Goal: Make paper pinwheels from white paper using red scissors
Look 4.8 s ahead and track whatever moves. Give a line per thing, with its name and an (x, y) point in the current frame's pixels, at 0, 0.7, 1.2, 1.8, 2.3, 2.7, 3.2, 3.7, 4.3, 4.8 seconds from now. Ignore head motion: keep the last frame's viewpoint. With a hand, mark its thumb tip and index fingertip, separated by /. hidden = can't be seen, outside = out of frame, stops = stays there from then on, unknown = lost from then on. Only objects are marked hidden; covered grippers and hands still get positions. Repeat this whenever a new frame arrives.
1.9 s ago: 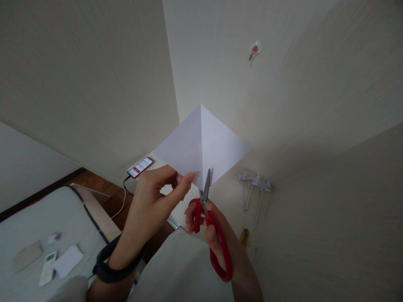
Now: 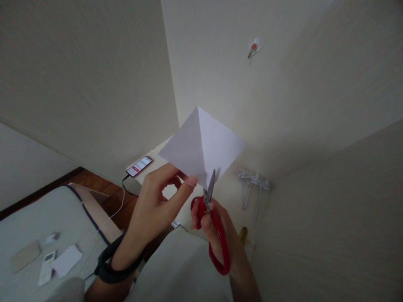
creased white paper square: (202, 148) (211, 146) (211, 146) (211, 146) (207, 144) (208, 145) (206, 145) (203, 145) (202, 145) (199, 146)
left hand: (193, 178)/(191, 189) (193, 179)/(193, 194) (193, 179)/(192, 194) (193, 180)/(193, 196) (192, 179)/(192, 196) (192, 179)/(192, 196) (191, 180)/(192, 197) (190, 180)/(191, 197) (190, 181)/(191, 197) (195, 183)/(195, 202)
right hand: (201, 214)/(195, 221) (201, 213)/(194, 220) (200, 212)/(194, 219) (198, 212)/(194, 220) (201, 212)/(198, 222) (200, 215)/(201, 224) (200, 215)/(199, 226) (197, 213)/(198, 224) (191, 214)/(198, 224) (198, 218)/(200, 230)

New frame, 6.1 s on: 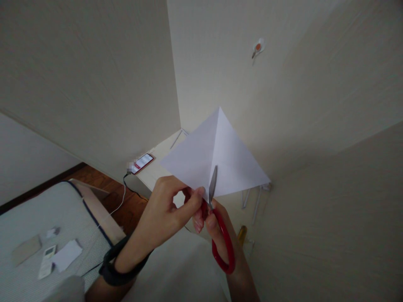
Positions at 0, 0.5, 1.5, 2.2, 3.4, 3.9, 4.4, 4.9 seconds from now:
creased white paper square: (214, 159) (213, 159) (208, 158) (205, 159) (202, 159) stops
left hand: (202, 187)/(202, 213) (200, 187)/(198, 208) (196, 186)/(193, 201) (195, 184)/(191, 200) (192, 186)/(191, 194) stops
right hand: (207, 215)/(200, 225) (207, 215)/(200, 226) (201, 216)/(198, 224) (201, 215)/(189, 222) (198, 217)/(195, 229) (197, 216)/(192, 226) (196, 218)/(195, 230) (196, 217)/(197, 231)

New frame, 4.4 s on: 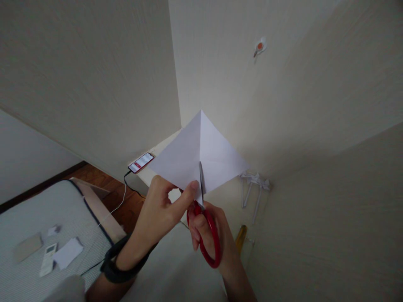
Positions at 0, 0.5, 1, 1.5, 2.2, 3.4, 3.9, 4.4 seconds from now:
creased white paper square: (200, 158) (200, 157) (200, 157) (200, 158) (206, 176) (209, 183) (218, 190) (215, 185)
red-handled scissors: (204, 214) (204, 213) (203, 212) (202, 211) (233, 198) (240, 194) (248, 189) (240, 192)
right hand: (194, 216)/(194, 229) (194, 215)/(195, 230) (197, 217)/(195, 230) (191, 205)/(189, 215) (230, 189)/(217, 194) (228, 185)/(225, 191) (233, 186)/(237, 191) (225, 188)/(231, 194)

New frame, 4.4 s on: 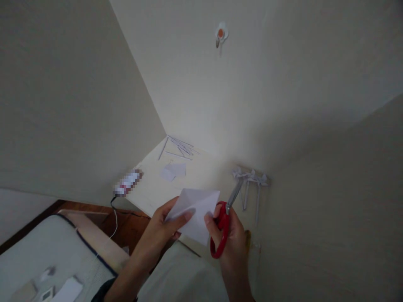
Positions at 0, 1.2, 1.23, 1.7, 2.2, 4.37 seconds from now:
creased white paper square: (195, 212) (187, 199) (186, 201) (150, 178) (141, 177) (148, 184)
red-handled scissors: (224, 216) (220, 215) (220, 215) (217, 221) hidden (157, 274)
left hand: (194, 210)/(191, 209) (187, 223)/(183, 241) (186, 223)/(182, 240) (150, 207)/(148, 233) (144, 208)/(140, 234) (147, 219)/(143, 251)
right hand: (206, 215)/(214, 221) (198, 212)/(206, 216) (198, 213)/(206, 217) (196, 218)/(202, 228) unknown

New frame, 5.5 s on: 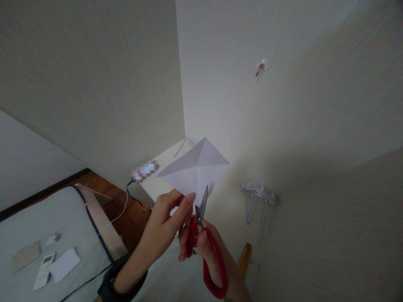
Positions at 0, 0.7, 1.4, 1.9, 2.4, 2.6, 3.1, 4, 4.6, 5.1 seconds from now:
red-handled scissors: (201, 232) (202, 231) (201, 230) (201, 229) (201, 229) (202, 229) (202, 228) (199, 232) (198, 230) (196, 225)
right hand: (208, 229)/(186, 255) (203, 227)/(185, 254) (198, 228)/(180, 243) (198, 228)/(182, 242) (196, 227)/(183, 241) (196, 228)/(184, 241) (198, 227)/(186, 242) (197, 236)/(181, 238) (195, 237)/(184, 244) (194, 230)/(183, 243)

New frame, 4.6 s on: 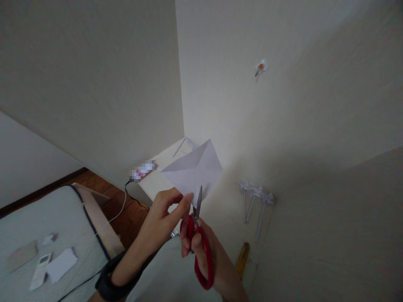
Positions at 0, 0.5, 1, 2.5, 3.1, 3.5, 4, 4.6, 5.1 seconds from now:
creased white paper square: (196, 169) (194, 174) (203, 201) (190, 233) (198, 183) (184, 168) (203, 163) (203, 162) (199, 163)
red-handled scissors: (197, 228) (196, 224) hidden (177, 271) (186, 220) (181, 200) (212, 198) (213, 200) (207, 207)
left hand: (191, 194)/(184, 215) (188, 197)/(183, 215) (197, 216)/(190, 229) (184, 248)/(175, 258) (190, 199)/(181, 215) (181, 185)/(177, 201) (203, 181)/(200, 193) (202, 182)/(198, 196) (199, 181)/(197, 195)

